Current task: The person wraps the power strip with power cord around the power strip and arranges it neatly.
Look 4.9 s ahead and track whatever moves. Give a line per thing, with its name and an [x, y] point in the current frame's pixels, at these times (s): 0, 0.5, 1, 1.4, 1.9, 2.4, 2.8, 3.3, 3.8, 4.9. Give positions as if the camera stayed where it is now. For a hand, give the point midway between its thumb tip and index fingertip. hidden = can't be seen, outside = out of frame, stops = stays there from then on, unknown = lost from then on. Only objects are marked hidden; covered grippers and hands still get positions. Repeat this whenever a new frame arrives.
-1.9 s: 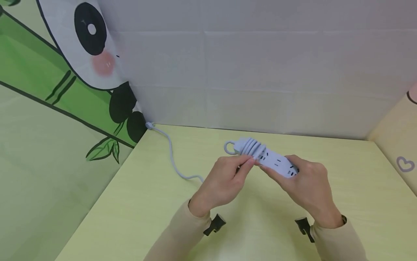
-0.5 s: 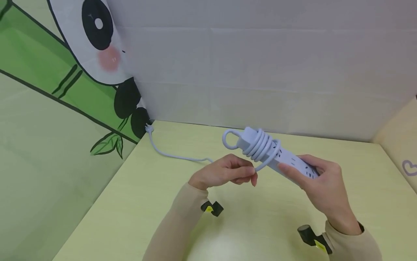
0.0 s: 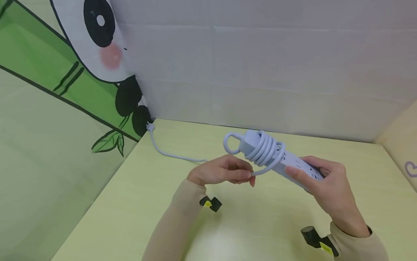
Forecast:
white power strip with cord: [280, 159] [284, 164] [277, 182] [271, 200] [269, 205] [265, 205] [262, 202] [264, 191] [271, 169] [272, 183]
left hand: [245, 179] [237, 173] [229, 169] [236, 175] [240, 173] [243, 173] [243, 176] [246, 174] [255, 172] [234, 187]
right hand: [284, 165] [289, 170] [281, 186] [274, 204] [272, 210] [268, 211] [265, 210] [266, 197] [270, 179] [276, 185]

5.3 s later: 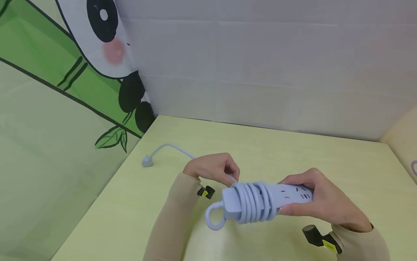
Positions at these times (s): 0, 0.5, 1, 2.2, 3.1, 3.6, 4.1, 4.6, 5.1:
white power strip with cord: [267, 200] [266, 208] [266, 194] [362, 129] [375, 130] [349, 137] [324, 150] [300, 166] [287, 180]
left hand: [229, 188] [239, 180] [247, 171] [256, 182] [229, 169] [226, 169] [224, 166] [225, 158] [225, 145]
right hand: [271, 202] [271, 212] [269, 201] [351, 141] [373, 141] [350, 148] [327, 161] [307, 172] [294, 180]

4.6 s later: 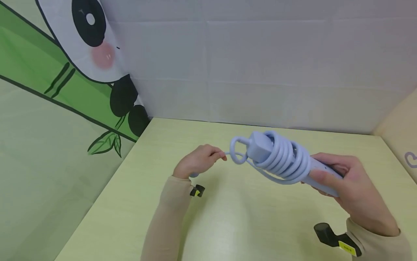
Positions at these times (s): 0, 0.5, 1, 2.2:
white power strip with cord: [293, 162] [281, 177] [280, 181] [278, 189]
left hand: [219, 157] [218, 145] [221, 137] [224, 127]
right hand: [299, 168] [287, 177] [286, 182] [284, 192]

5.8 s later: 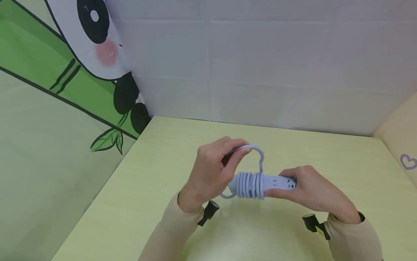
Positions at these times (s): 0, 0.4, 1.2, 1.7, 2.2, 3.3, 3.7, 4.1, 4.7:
white power strip with cord: [263, 185] [262, 181] [279, 154] [283, 144] [282, 129] [281, 140] [283, 139] [280, 141] [278, 145]
left hand: [243, 151] [246, 158] [276, 158] [286, 166] [283, 158] [260, 176] [253, 180] [254, 180] [258, 177]
right hand: [265, 190] [265, 187] [276, 162] [282, 152] [282, 136] [282, 145] [285, 145] [283, 144] [281, 147]

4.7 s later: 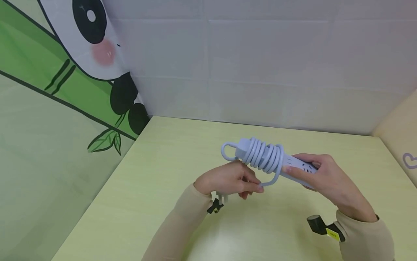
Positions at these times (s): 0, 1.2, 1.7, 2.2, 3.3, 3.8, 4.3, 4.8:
white power strip with cord: [276, 161] [269, 187] [266, 208] [266, 212] [263, 206] [266, 191] [261, 184] [264, 181]
left hand: [251, 194] [244, 182] [248, 187] [246, 187] [240, 179] [251, 187] [248, 180] [250, 179]
right hand: [280, 163] [274, 189] [273, 207] [274, 211] [269, 206] [270, 194] [262, 186] [263, 183]

